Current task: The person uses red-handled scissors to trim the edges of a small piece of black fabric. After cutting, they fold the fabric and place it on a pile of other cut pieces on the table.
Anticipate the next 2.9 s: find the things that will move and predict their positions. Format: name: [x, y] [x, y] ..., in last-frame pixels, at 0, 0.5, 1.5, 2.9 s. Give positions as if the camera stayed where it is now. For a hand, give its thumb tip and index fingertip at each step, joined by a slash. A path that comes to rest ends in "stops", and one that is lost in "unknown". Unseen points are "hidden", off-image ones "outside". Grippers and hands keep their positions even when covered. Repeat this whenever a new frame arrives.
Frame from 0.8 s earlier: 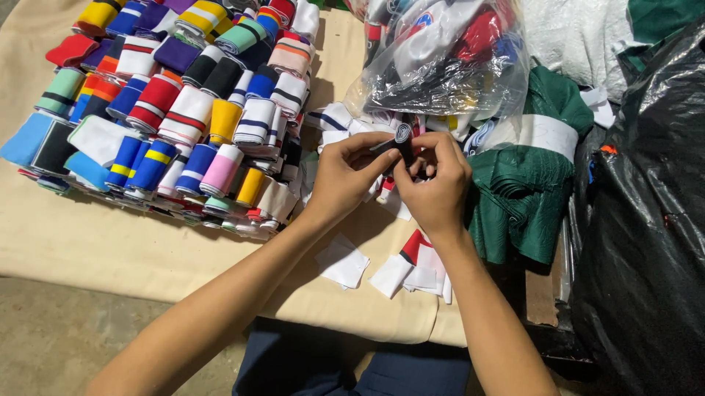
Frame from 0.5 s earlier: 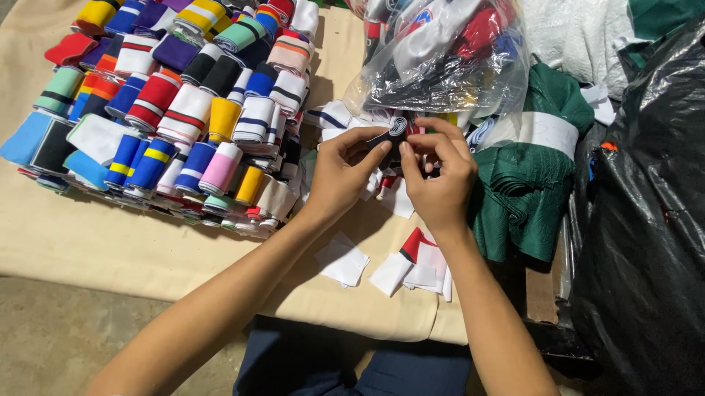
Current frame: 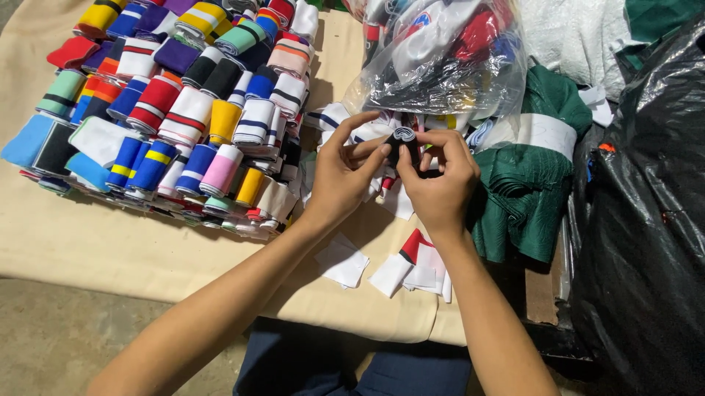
small black fabric roll with white edge: [402, 146] [389, 140] [255, 89] [242, 72]
left hand: [388, 148]/[380, 112] [380, 142]/[375, 111] [240, 125]/[226, 107] [249, 104]/[240, 94]
right hand: [407, 145]/[416, 138] [403, 149]/[399, 136] [272, 67]/[277, 49] [251, 66]/[249, 67]

